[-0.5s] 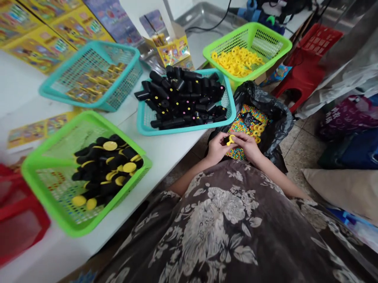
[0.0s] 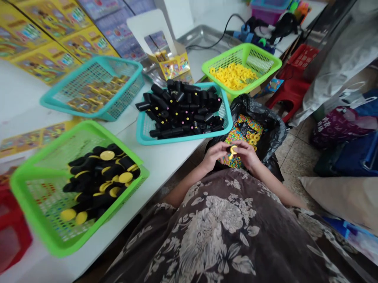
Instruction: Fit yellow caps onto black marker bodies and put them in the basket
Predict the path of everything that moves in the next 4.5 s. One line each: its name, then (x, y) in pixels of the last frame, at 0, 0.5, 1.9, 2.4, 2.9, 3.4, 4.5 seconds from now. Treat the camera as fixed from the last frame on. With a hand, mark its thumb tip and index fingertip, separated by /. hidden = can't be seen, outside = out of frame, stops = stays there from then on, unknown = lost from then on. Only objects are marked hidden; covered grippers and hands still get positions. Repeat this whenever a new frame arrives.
left hand: (231, 152)/(231, 150) (234, 144)/(229, 149) (233, 146)/(229, 150) (227, 144)/(225, 150) (231, 148)/(227, 151) (231, 146)/(228, 150) (227, 146)/(225, 150)
right hand: (232, 150)/(232, 145) (234, 143)/(233, 145) (230, 144)/(232, 148) (223, 150)/(226, 147) (227, 154)/(228, 152) (229, 153)/(227, 148) (226, 149)/(226, 150)

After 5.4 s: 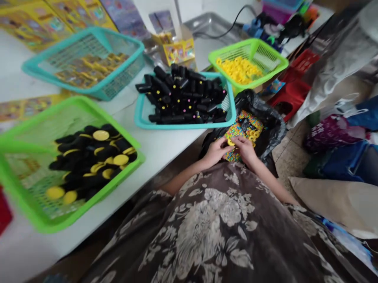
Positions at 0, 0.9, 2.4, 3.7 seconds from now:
yellow cap: (230, 142) (231, 142) (230, 142) (79, 176)
black marker body: (226, 144) (227, 145) (226, 147) (78, 185)
left hand: (236, 147)/(228, 148) (236, 147)/(229, 147) (230, 139)/(226, 144) unknown
right hand: (229, 138)/(232, 143) (230, 138)/(235, 144) (232, 141)/(231, 141) (232, 146)/(232, 141)

